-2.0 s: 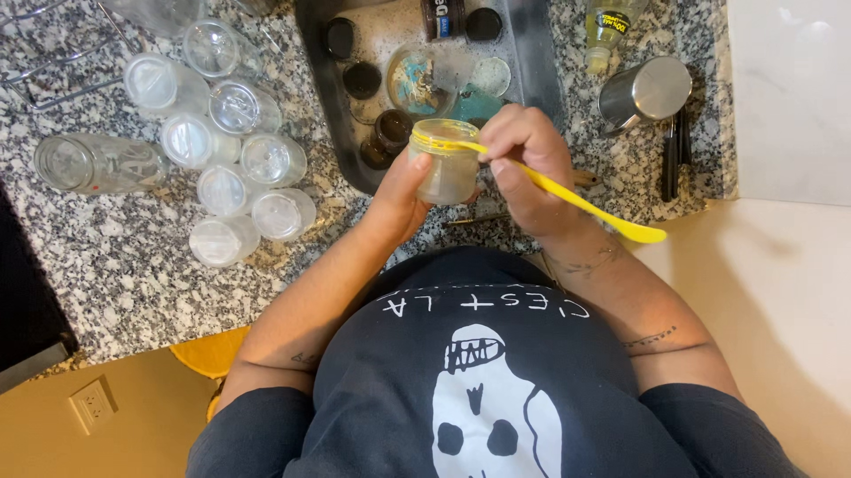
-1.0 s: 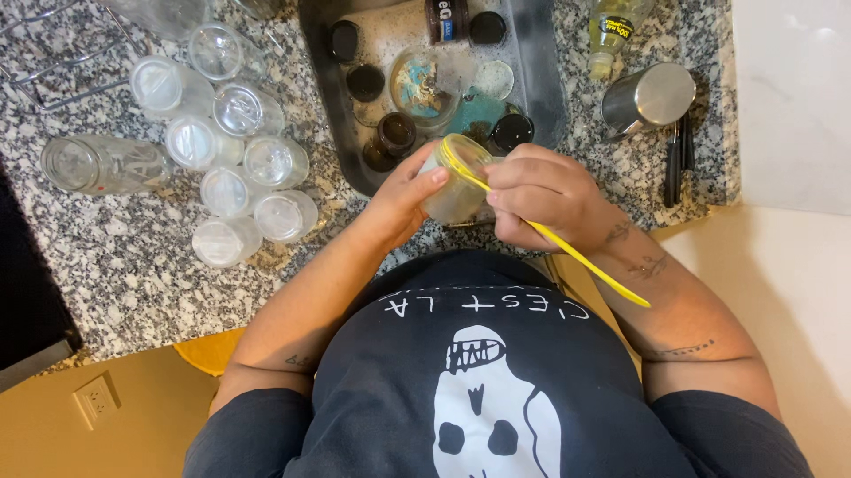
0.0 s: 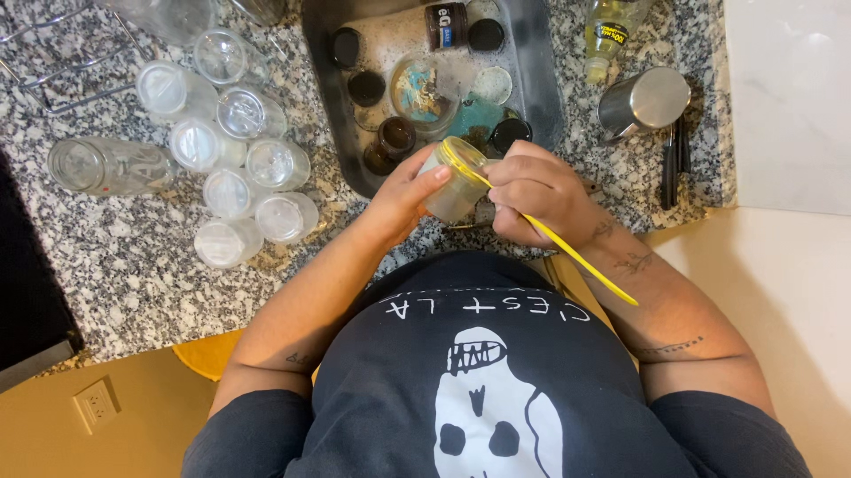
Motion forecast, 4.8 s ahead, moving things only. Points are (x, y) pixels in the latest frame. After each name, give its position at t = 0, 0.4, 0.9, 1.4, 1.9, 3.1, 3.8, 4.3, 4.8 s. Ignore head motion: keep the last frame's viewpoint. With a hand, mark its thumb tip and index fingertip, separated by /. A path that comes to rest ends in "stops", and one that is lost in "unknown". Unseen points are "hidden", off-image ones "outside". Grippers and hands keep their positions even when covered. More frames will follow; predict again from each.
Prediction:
small glass jar with yellow rim: (453, 179) (453, 183) (451, 178) (446, 172) (443, 163) (438, 152) (394, 74) (375, 41) (399, 35)
long yellow plastic tool: (556, 239) (559, 238) (557, 234) (545, 228) (550, 232) (529, 207) (577, 167) (578, 150) (587, 163)
left hand: (452, 168)/(466, 149) (448, 169)/(465, 154) (450, 165)/(463, 152) (456, 171)/(454, 155) (464, 176)/(453, 146) (465, 173)/(432, 130) (361, 80)/(370, 29) (407, 75)/(394, 36) (367, 8)/(361, 19)
right hand: (490, 197)/(490, 200) (491, 194)/(491, 204) (488, 187)/(487, 195) (483, 182)/(476, 187) (487, 192)/(488, 194) (471, 163)/(468, 162) (523, 136)/(519, 138) (524, 121)/(522, 126) (535, 136)/(531, 135)

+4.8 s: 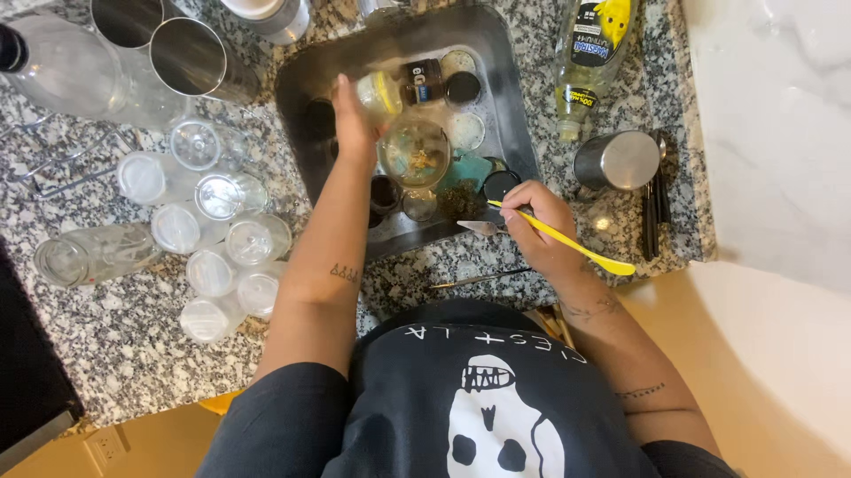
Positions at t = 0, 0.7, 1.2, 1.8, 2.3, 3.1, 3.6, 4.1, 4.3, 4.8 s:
small glass jar with yellow rim: (376, 97) (414, 125) (424, 141) (425, 145) (425, 130) (419, 144) (410, 164) (417, 161) (427, 162) (416, 165)
long yellow plastic tool: (561, 238) outside outside (455, 5) (472, 54) (459, 96) (452, 149) (468, 103) (460, 119) (459, 138)
left hand: (341, 79)/(340, 81) (380, 106)/(431, 102) (401, 120)/(437, 122) (394, 128)/(433, 133) (391, 112)/(427, 108) (427, 127)/(396, 140) (416, 192)/(404, 152) (402, 149)/(387, 151) (405, 148)/(429, 162) (393, 155)/(404, 156)
right hand: (508, 210)/(505, 208) outside outside (435, 13)/outside (448, 99)/(439, 106) (448, 127)/(443, 126) (453, 165)/(461, 165) (477, 126)/(479, 120) (470, 147)/(465, 135) (417, 24)/(419, 49)

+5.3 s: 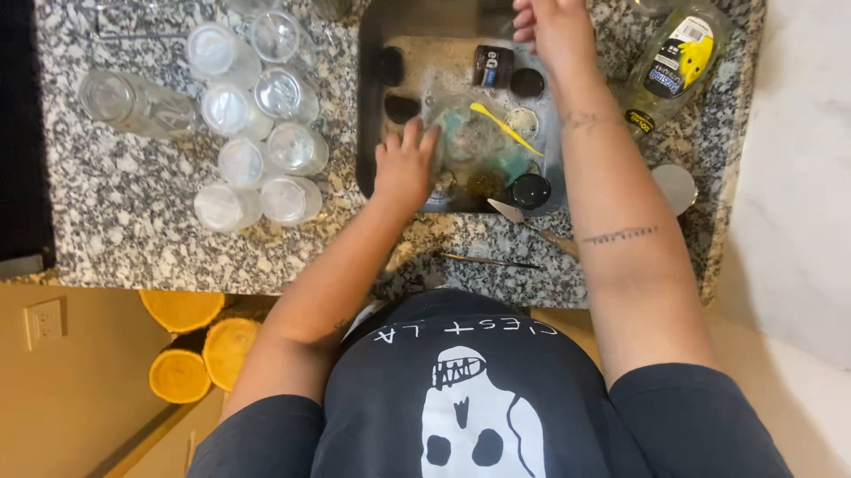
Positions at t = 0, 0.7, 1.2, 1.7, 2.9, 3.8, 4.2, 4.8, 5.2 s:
small glass jar with yellow rim: (423, 149) (419, 151) (466, 166) (472, 180) (463, 176) (457, 174) (455, 174) (448, 172) (448, 172)
metal palette knife with wooden handle: (535, 228) (529, 204) (513, 198) hidden hidden (489, 165) (483, 163) (467, 186) (468, 177)
left hand: (426, 177)/(435, 124) (427, 157)/(401, 132) (460, 181)/(443, 151) (450, 158)/(467, 140) (438, 158)/(454, 147) (436, 157)/(462, 156) (435, 161)/(447, 145) (423, 156)/(438, 147) (423, 154)/(437, 151)
right hand: outside/(514, 10) (515, 200)/(515, 196) (501, 169)/(493, 191) (502, 172)/(506, 192) (496, 166)/(497, 188) (493, 160)/(487, 178) (484, 158)/(494, 179) (470, 179)/(480, 198) (469, 176)/(482, 189)

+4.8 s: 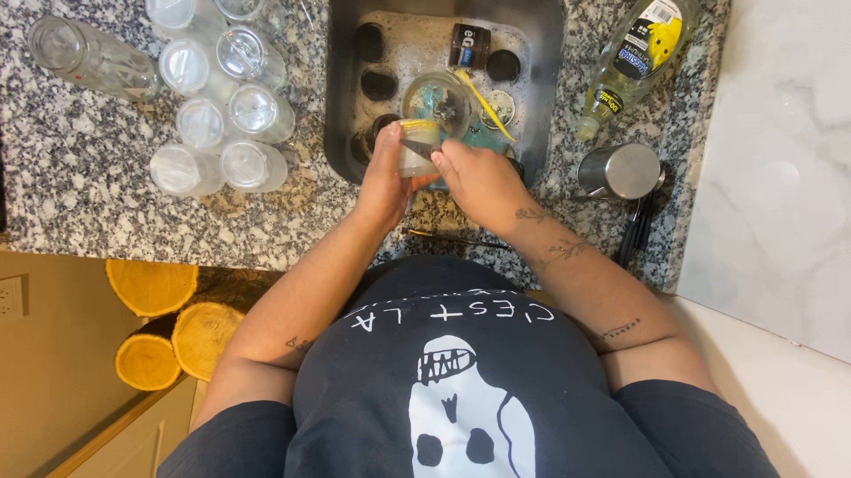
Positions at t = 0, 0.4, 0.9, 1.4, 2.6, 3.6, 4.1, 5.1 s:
small glass jar with yellow rim: (419, 147) (419, 148) (426, 149) (417, 152) (418, 155) (417, 153) (413, 160) (405, 130)
metal palette knife with wooden handle: (431, 154) (433, 146) (438, 127) (425, 158) (434, 136) (428, 136) (421, 157) (438, 138)
left hand: (393, 127)/(411, 122) (392, 126)/(410, 127) (399, 125)/(417, 129) (390, 127)/(410, 129) (395, 131)/(418, 126) (398, 126)/(415, 131) (399, 133)/(410, 130) (377, 115)/(396, 103)
right hand: (438, 151)/(449, 172) (437, 149)/(451, 165) (440, 128)/(454, 143) (428, 161)/(443, 171) (443, 134)/(450, 142) (434, 138)/(447, 147) (427, 155)/(438, 168) (451, 138)/(446, 155)

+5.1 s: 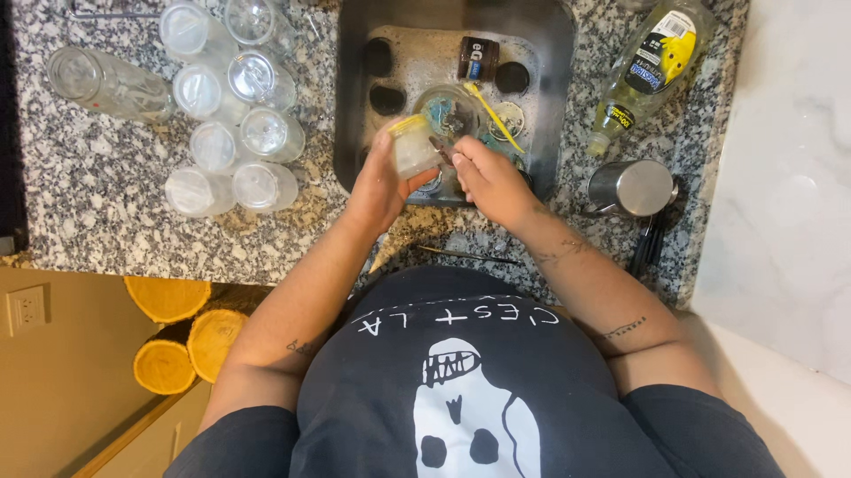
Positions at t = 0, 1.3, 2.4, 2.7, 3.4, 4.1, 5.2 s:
small glass jar with yellow rim: (414, 146) (431, 166) (430, 173) (428, 174) (427, 168) (425, 170) (426, 158)
metal palette knife with wooden handle: (447, 155) (454, 156) (437, 163) (435, 160) (435, 156) (436, 158) (464, 190)
left hand: (385, 133)/(404, 118) (404, 144)/(426, 130) (413, 151)/(424, 145) (410, 151)/(422, 145) (410, 148)/(419, 143) (405, 147)/(429, 154) (401, 145)/(422, 132)
right hand: (459, 155)/(454, 171) (464, 153)/(465, 158) (446, 167)/(454, 169) (441, 162)/(453, 167) (442, 160)/(447, 159) (445, 162)/(450, 164) (451, 186)/(463, 190)

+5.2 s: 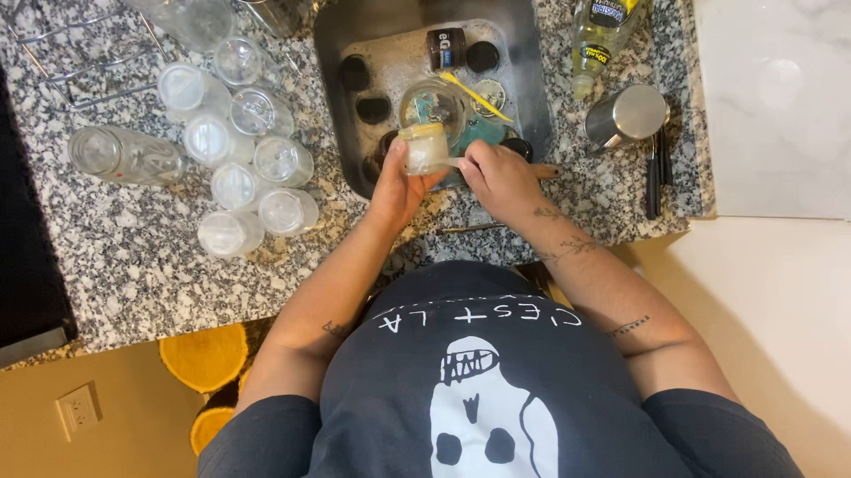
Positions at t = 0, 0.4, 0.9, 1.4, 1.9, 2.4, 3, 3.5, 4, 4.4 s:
metal palette knife with wooden handle: (472, 163) (457, 156) (444, 151) (439, 150) (449, 138) (443, 145) (442, 137) (439, 152) (450, 140) (443, 136)
left hand: (400, 142)/(415, 127) (422, 149)/(420, 128) (405, 139)/(422, 129) (410, 139)/(422, 133) (412, 140)/(425, 133) (412, 139)/(424, 135) (411, 139)/(422, 134) (413, 138)/(424, 134) (409, 139)/(423, 136) (406, 139)/(426, 133)
right hand: (459, 162)/(471, 164) (444, 161)/(459, 163) (444, 156)/(452, 157) (443, 150)/(442, 152) (455, 136)/(454, 150) (449, 147)/(451, 154) (446, 137)/(453, 151) (446, 152)/(442, 153) (452, 139)/(452, 137) (444, 134)/(441, 128)

